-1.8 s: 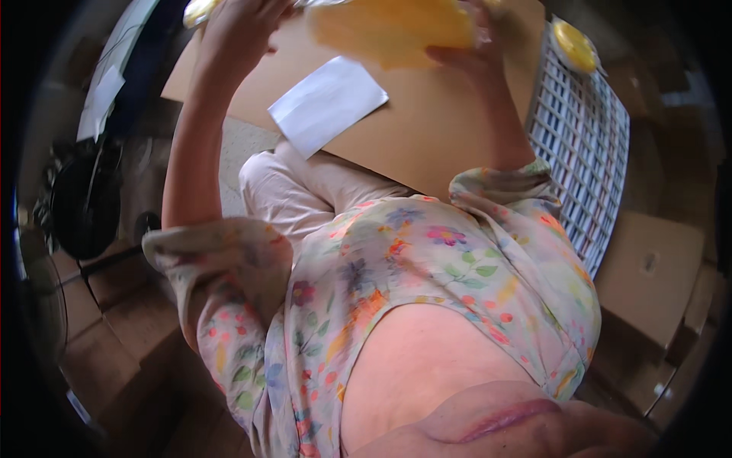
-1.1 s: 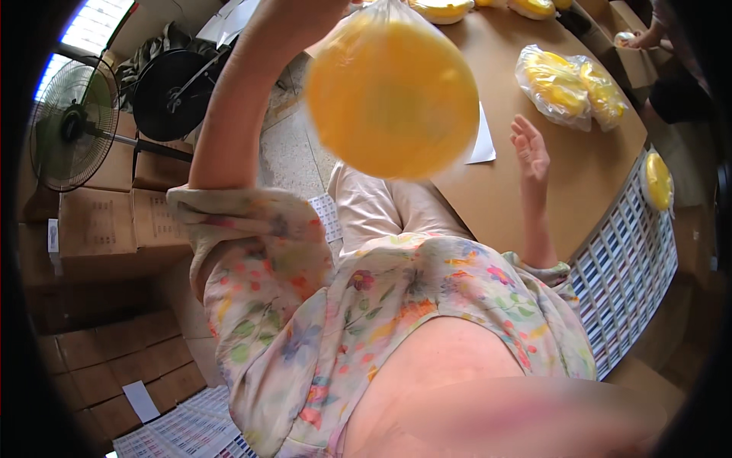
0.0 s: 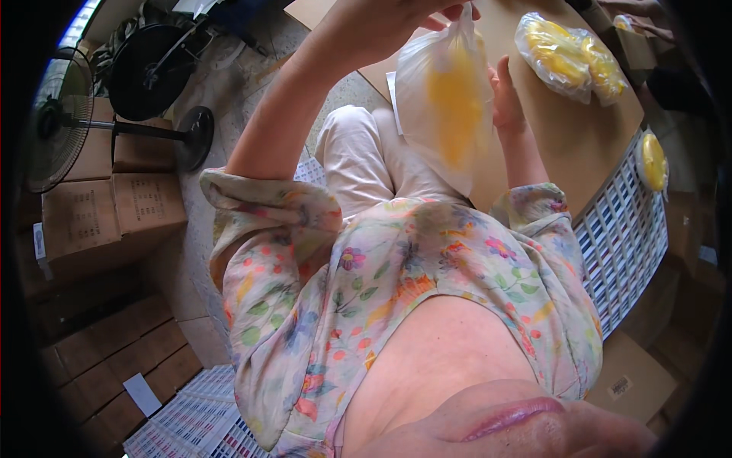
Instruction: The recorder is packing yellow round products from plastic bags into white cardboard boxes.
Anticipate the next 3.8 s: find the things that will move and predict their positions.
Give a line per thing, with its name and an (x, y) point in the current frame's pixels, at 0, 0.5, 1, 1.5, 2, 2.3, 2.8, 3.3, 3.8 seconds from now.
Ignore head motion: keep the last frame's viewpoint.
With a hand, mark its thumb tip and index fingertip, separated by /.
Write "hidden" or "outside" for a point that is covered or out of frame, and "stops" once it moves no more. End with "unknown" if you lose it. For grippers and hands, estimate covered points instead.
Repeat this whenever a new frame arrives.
yellow round product in plastic bag: (450, 101) (443, 104) (418, 141) (391, 167) (399, 168) (392, 165) stops
white sticker sheet: (393, 101) (393, 101) (393, 101) (393, 101) (393, 101) (393, 101) (431, 96) (405, 93) (405, 89)
left hand: outside/(463, 5) (436, 46)/(435, 44) (383, 134)/(353, 92) (412, 197)/(418, 194) (397, 222)/(399, 200) (392, 216)/(405, 200) (377, 128)/(378, 118) (395, 81)/(401, 61) (390, 83)/(398, 69)
right hand: (507, 54)/(456, 49) (495, 103)/(472, 89) (465, 138)/(450, 128) (441, 174)/(429, 143) (450, 196)/(437, 184) (456, 181)/(430, 179) (458, 69)/(462, 45) (448, 71)/(445, 60) (452, 82)/(437, 59)

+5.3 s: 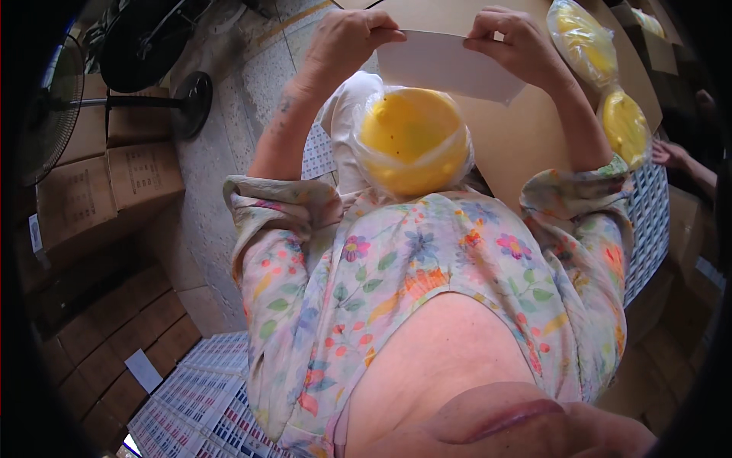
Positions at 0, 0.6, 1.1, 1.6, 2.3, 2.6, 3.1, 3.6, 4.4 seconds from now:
white sticker sheet: (450, 65) (415, 90) (414, 125) (410, 136) (407, 138) (406, 139) (408, 139) (400, 201) (421, 201)
left hand: (398, 37)/(391, 31) (401, 52)/(399, 44) (413, 83)/(406, 85) (419, 89)/(410, 92) (418, 92)/(410, 95) (416, 92)/(408, 95) (417, 92)/(407, 94) (413, 191)/(414, 181) (429, 193)/(423, 188)
right hand: (482, 56)/(487, 50) (485, 49)/(486, 46) (459, 71)/(449, 61) (462, 76)/(453, 63) (451, 78)/(448, 66) (452, 78)/(449, 68) (448, 78)/(450, 70) (453, 113)/(448, 105) (410, 80)/(410, 79)

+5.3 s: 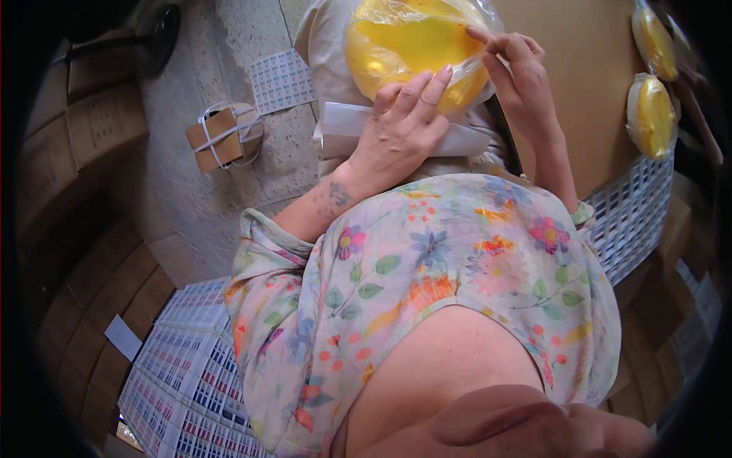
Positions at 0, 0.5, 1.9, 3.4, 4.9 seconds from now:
yellow round product in plastic bag: (420, 50) (417, 54) (416, 52) (652, 22) (660, 40)
white sticker sheet: (403, 132) (402, 132) (403, 135) (441, 139) (429, 102)
left hand: (432, 130)/(430, 125) (439, 138)/(436, 133) (440, 133)/(430, 130) (442, 146)/(441, 137) (448, 112)/(442, 105)
right hand: (493, 53)/(492, 49) (475, 50)/(476, 47) (465, 54)/(474, 48) (666, 44)/(659, 37) (508, 44)/(504, 39)

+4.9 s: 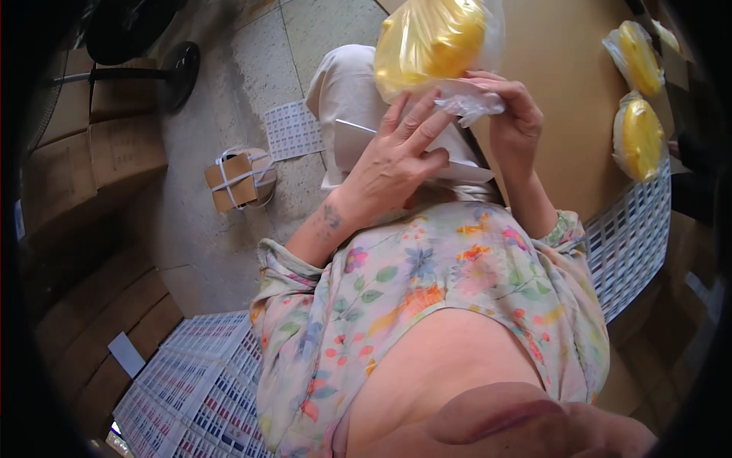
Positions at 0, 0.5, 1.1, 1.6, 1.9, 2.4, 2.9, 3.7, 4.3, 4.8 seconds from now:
white sticker sheet: (417, 158) (426, 151) (415, 135) (394, 126) (382, 98) (377, 100) (414, 84) (467, 105) (460, 145) (449, 148)
yellow round product in plastic bag: (435, 44) (462, 66) (445, 56) (460, 53) (460, 52) (463, 47) (468, 47) (483, 59) stops
left hand: (434, 166)/(429, 160) (438, 139)/(433, 135) (441, 137)/(436, 134) (406, 102)/(405, 99) (438, 116)/(436, 111) (407, 85)/(404, 78) (435, 65)/(431, 60) (460, 94)/(451, 88) (458, 116)/(453, 112) (461, 114)/(456, 112)
right hand: (484, 98)/(478, 95) (503, 118)/(506, 89) (487, 27)/(496, 27) (475, 72)/(468, 60) (486, 86)/(473, 70) (481, 61)/(477, 45) (468, 9)/(464, 1) (532, 101)/(512, 63) (517, 112)/(520, 90) (503, 113)/(502, 101)

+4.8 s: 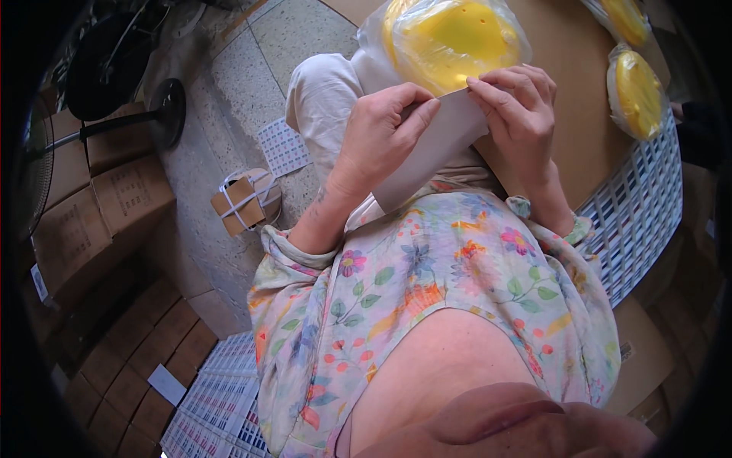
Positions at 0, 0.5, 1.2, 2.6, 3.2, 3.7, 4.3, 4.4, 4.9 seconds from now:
white sticker sheet: (429, 143) (433, 139) (444, 110) (433, 104) (428, 111) (431, 109) (444, 121) (444, 130) (450, 151)
yellow round product in plastic bag: (453, 41) (453, 41) (448, 40) (447, 40) (443, 38) (451, 34) (552, 19) (629, 22) (663, 61)
left hand: (434, 106)/(430, 104) (434, 104)/(432, 103) (442, 89)/(443, 76) (421, 78)/(431, 73) (422, 80)/(430, 74) (424, 79)/(427, 73) (418, 114)/(411, 106) (419, 121)/(414, 115) (430, 143)/(423, 138)
right hand: (480, 95)/(475, 83) (478, 90)/(478, 79) (481, 25)/(479, 27) (466, 18)/(473, 18) (463, 18)/(470, 17) (480, 8)/(485, 1) (595, 22)/(581, 12) (663, 54)/(651, 38) (676, 55)/(682, 73)

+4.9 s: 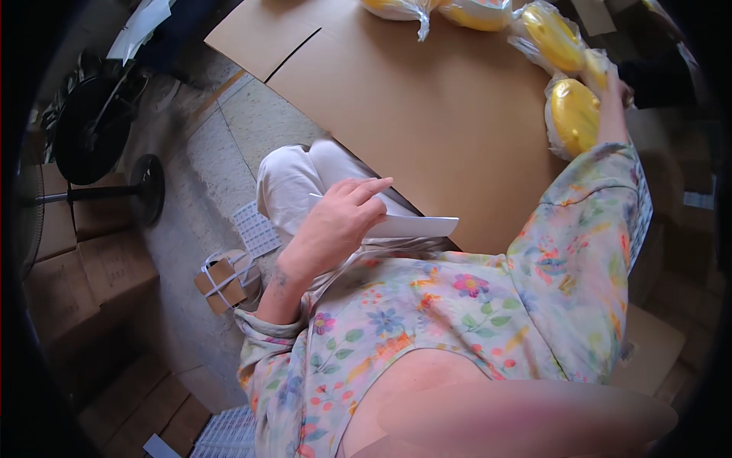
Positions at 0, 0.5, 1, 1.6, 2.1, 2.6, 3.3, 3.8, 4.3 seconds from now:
white sticker sheet: (398, 224) (394, 226) (427, 225) (415, 213) (394, 205) (392, 203) (399, 218) (416, 202) (405, 209)
yellow round product in plastic bag: (596, 71) (587, 91) stops
yellow round product in plastic bag: (398, 8) (399, 12) (383, 150) (399, 107) (384, 118) (391, 132) (383, 133) stops
left hand: (379, 220)/(372, 217) (381, 228)/(375, 222) (408, 216)/(403, 213) (410, 191)/(405, 189) (393, 175)/(398, 169) (377, 184)/(379, 181) (391, 200)/(400, 193) (402, 201)/(400, 190) (386, 183)/(383, 181)
right hand: (609, 57)/(619, 71) outside/(429, 8) (451, 75)/(445, 93) (448, 64)/(460, 40) (420, 162)/(414, 150) (438, 184)/(443, 164) (446, 143)/(427, 139) (447, 207)/(445, 191) (445, 160)/(437, 147)

